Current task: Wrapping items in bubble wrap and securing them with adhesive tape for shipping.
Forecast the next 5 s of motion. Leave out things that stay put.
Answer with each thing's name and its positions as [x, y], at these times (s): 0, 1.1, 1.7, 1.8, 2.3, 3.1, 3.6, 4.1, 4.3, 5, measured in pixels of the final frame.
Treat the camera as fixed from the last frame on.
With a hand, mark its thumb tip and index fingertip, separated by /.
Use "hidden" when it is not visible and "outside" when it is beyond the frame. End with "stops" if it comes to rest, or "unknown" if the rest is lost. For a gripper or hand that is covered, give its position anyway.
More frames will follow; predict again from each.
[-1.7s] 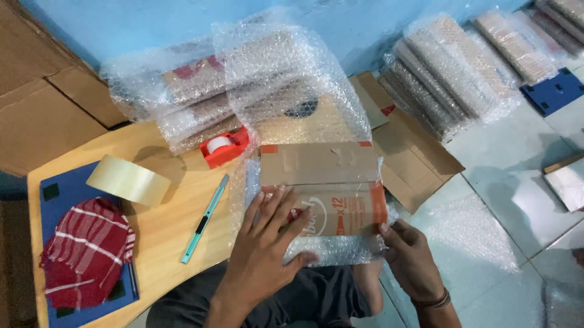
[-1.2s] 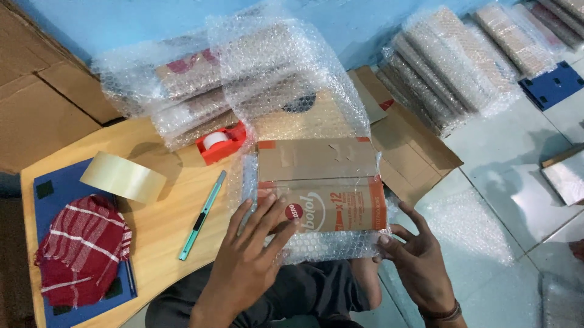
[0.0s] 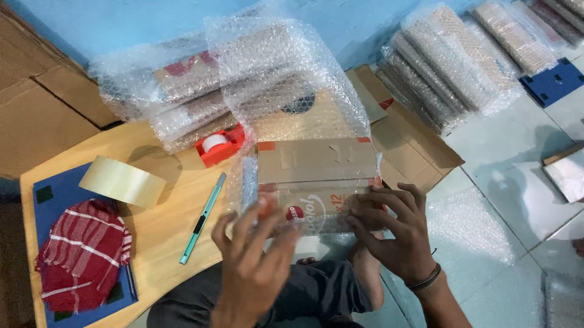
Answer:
red tape dispenser: [221, 145] [221, 145] [221, 145] [221, 145] [221, 145] [221, 145] [221, 143] [204, 156] [193, 162] [320, 166]
left hand: [294, 239]/[299, 231] [305, 249]/[300, 210] [282, 235]/[278, 225] [281, 234]/[276, 225] [278, 234]/[276, 222] [253, 221]/[246, 201] [222, 163]/[201, 123] [212, 174]/[193, 140] [212, 194]/[185, 163] [312, 181]/[310, 144]
right hand: [350, 225]/[354, 214] [338, 242]/[347, 210] [354, 232]/[349, 209] [354, 231]/[349, 209] [337, 244]/[336, 217] [321, 239]/[319, 219] [321, 238]/[319, 222] [322, 235]/[319, 219] [322, 233]/[319, 216] [357, 192]/[357, 186]

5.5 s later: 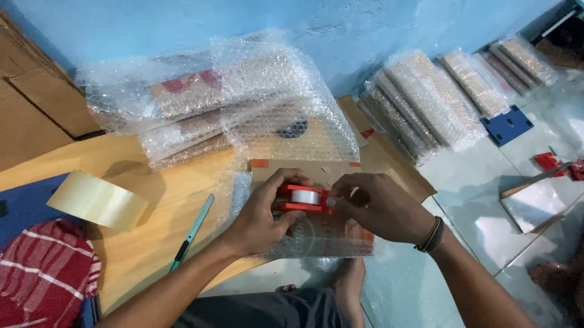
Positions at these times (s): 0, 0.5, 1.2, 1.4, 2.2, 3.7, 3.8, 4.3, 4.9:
flat cardboard package with orange print: [315, 221] [315, 221] [315, 221] [315, 221] [315, 221] [315, 210] [315, 208] [331, 210] [333, 211]
bubble wrap sheet: [290, 138] [290, 138] [290, 138] [290, 138] [290, 138] [296, 142] [297, 138] [309, 143] [309, 144]
red tape dispenser: [306, 199] [310, 200] [309, 198] [310, 197] [310, 199] [189, 187] [185, 191] [206, 200] [206, 200]
left hand: [304, 213]/[309, 180] [302, 209]/[310, 182] [304, 210]/[308, 179] [306, 211]/[308, 180] [307, 214]/[310, 186] [196, 209]/[184, 175] [196, 217]/[177, 187] [337, 210]/[337, 182] [344, 217]/[342, 223]
right hand: [339, 203]/[334, 200] [355, 198]/[346, 210] [356, 199]/[352, 211] [353, 198]/[350, 209] [346, 200]/[350, 210] [334, 247]/[351, 198] [335, 245]/[348, 201] [354, 240]/[351, 202] [350, 239]/[359, 194]

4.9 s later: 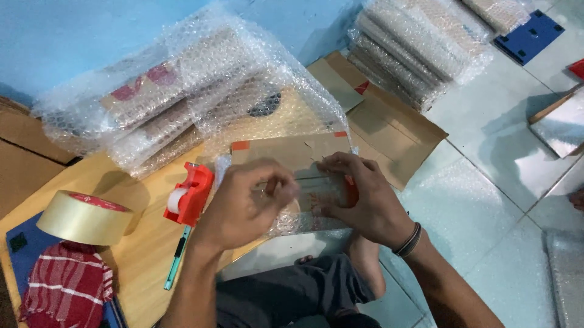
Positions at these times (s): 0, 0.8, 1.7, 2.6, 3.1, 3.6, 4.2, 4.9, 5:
flat cardboard package with orange print: [301, 182] [296, 183] [298, 183] [294, 184] [286, 200] [297, 233] [282, 176] [294, 190] [291, 197]
bubble wrap sheet: [269, 118] [268, 119] [269, 120] [262, 120] [252, 135] [254, 182] [266, 154] [272, 160] [266, 172]
left hand: [295, 188]/[296, 195] [296, 215]/[295, 212] [288, 202]/[290, 186] [291, 196]/[292, 185] [261, 247]/[271, 218] [255, 289]/[267, 252] [230, 199]/[228, 181] [258, 245]/[264, 217] [258, 248]/[264, 214]
right hand: [324, 207]/[327, 160] [312, 205]/[323, 162] [305, 228]/[318, 170] [313, 243]/[313, 172] [346, 243]/[322, 208] [361, 275]/[340, 228] [328, 102]/[322, 117] [351, 118]/[338, 110] [351, 140]/[339, 134]

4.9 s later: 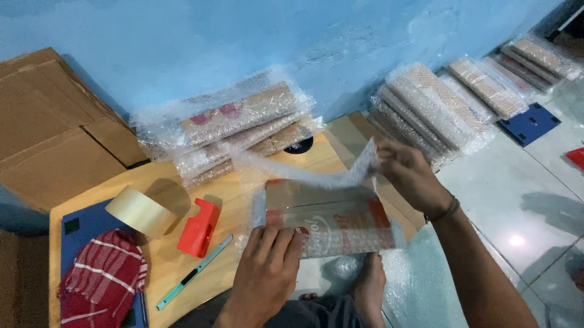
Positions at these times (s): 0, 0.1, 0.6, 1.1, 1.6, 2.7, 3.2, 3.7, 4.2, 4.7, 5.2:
flat cardboard package with orange print: [328, 217] [323, 223] [318, 212] [319, 214] [316, 211] [317, 211] [315, 214] [310, 208] stops
bubble wrap sheet: [315, 189] [308, 198] [306, 212] [309, 214] [306, 211] [307, 211] [306, 214] [301, 210] stops
left hand: [293, 258]/[302, 234] [291, 262]/[301, 233] [287, 263]/[288, 249] [293, 270]/[294, 248] [293, 263]/[298, 251] [293, 267]/[300, 249] [289, 267]/[284, 249] [275, 282]/[270, 269] [162, 252]/[161, 221] [189, 254]/[169, 238] [191, 265]/[173, 244]
right hand: [380, 166]/[370, 158] [378, 184]/[368, 177] [379, 257]/[370, 249] [366, 276]/[369, 253] [304, 283]/[314, 259] [314, 257]/[318, 253] [313, 262]/[317, 248] [344, 272]/[348, 251] [355, 283]/[362, 266] [337, 295]/[338, 283] [328, 297]/[329, 285]

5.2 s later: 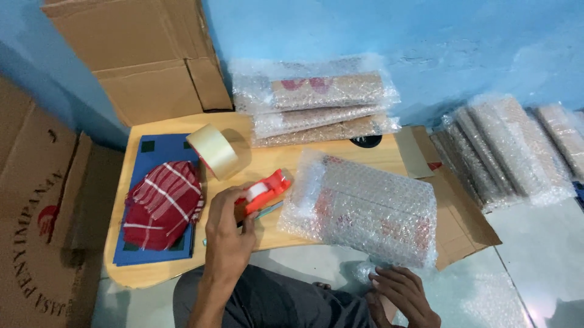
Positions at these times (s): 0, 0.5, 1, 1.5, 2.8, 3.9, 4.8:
red tape dispenser: [263, 193] [317, 272] [323, 294] [312, 293] [319, 294] [322, 296] [245, 186]
left hand: [252, 220]/[244, 195] [291, 292]/[296, 276] [303, 309]/[319, 298] [276, 307]/[305, 280] [292, 303]/[307, 277] [303, 305]/[308, 280] [253, 212]/[234, 187]
right hand: [366, 297]/[372, 286] [360, 305]/[367, 279] [335, 317]/[341, 309] [338, 315]/[338, 316] [354, 308]/[361, 310] [357, 303]/[361, 308] [361, 292]/[359, 276]

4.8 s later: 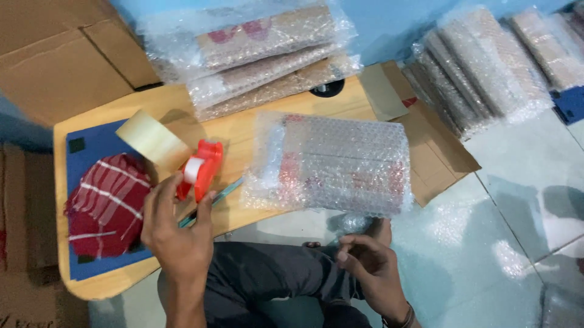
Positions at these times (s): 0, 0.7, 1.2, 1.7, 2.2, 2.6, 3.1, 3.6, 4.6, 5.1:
flat cardboard package with orange print: [343, 163] [343, 163] [351, 167] [349, 168] [349, 175] [360, 193] [360, 203] [361, 210] [359, 194] [265, 21]
bubble wrap sheet: [329, 162] [329, 162] [336, 168] [335, 168] [335, 175] [346, 196] [346, 205] [347, 211] [345, 195] [257, 25]
red tape dispenser: [200, 170] [223, 176] stops
left hand: [211, 199]/[179, 176] [335, 226]/[338, 209] [340, 227]/[352, 209] [339, 221]/[355, 207] [345, 226]/[354, 216] [359, 247]/[359, 251] [364, 259]/[363, 261] [361, 279]/[352, 276] [258, 240]/[252, 221] [185, 30]/[198, 38]
right hand: [342, 256]/[340, 239] [347, 238]/[350, 219] [350, 236]/[349, 219] [355, 228]/[349, 224] [352, 228]/[350, 225] [360, 237]/[365, 227] [400, 238]/[394, 224] [421, 244]/[402, 237] [445, 220]/[439, 204] [381, 146]/[383, 112]

